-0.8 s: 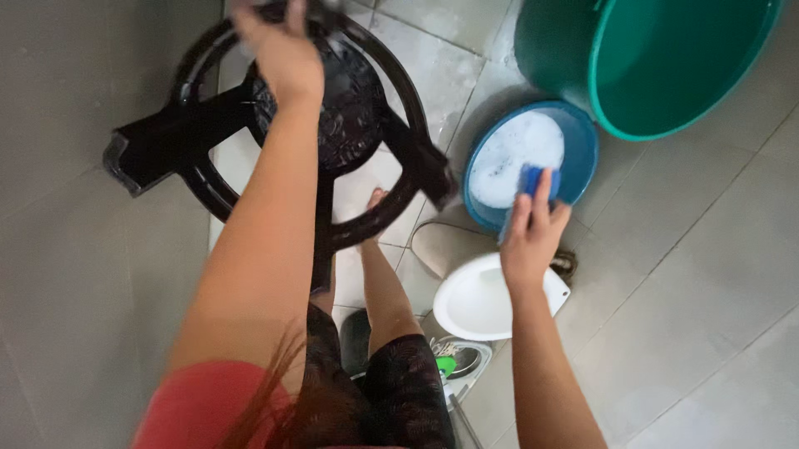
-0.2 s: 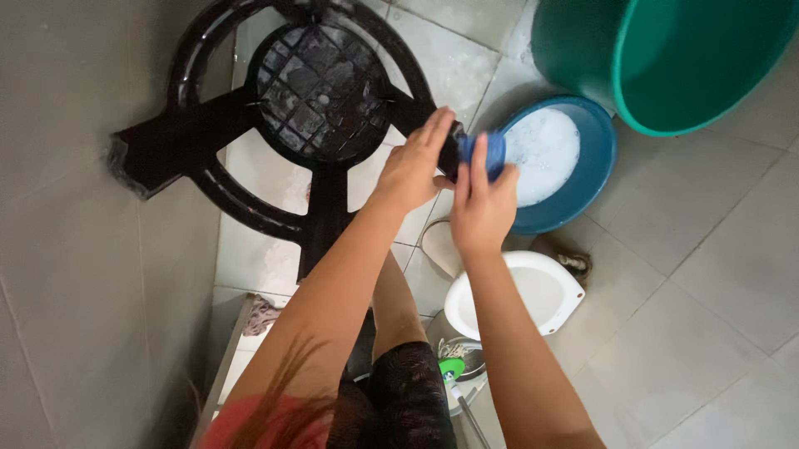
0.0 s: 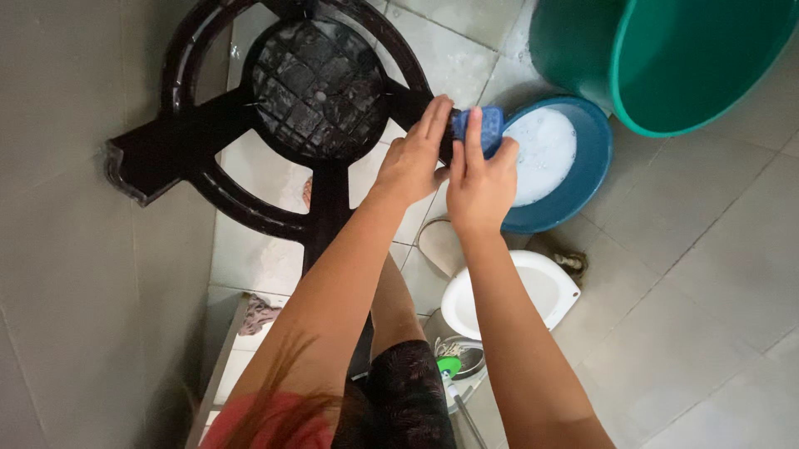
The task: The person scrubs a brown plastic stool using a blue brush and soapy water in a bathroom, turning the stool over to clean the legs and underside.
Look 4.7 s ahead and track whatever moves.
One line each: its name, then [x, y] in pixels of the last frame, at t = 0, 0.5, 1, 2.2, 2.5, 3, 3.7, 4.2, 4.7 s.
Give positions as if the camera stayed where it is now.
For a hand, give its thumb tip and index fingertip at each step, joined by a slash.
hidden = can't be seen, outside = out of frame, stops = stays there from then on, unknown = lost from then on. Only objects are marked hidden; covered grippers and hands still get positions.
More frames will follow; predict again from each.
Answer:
blue scrub brush: [481, 130] [481, 121] [471, 91] [499, 147] [484, 181] [493, 209] [490, 148] [476, 161] [477, 203]
left hand: [445, 174]/[445, 99] [441, 169]/[446, 97] [441, 156]/[444, 94] [447, 162]/[448, 87] [447, 161]/[448, 86] [456, 168]/[440, 110] [440, 126]/[472, 98] [455, 114]/[461, 114] [450, 118]/[461, 113]
right hand: [459, 150]/[476, 116] [458, 145]/[476, 111] [450, 119]/[467, 82] [470, 171]/[491, 141] [457, 189]/[476, 159] [503, 197]/[496, 184] [470, 171]/[494, 143] [458, 173]/[481, 145] [454, 207]/[474, 183]

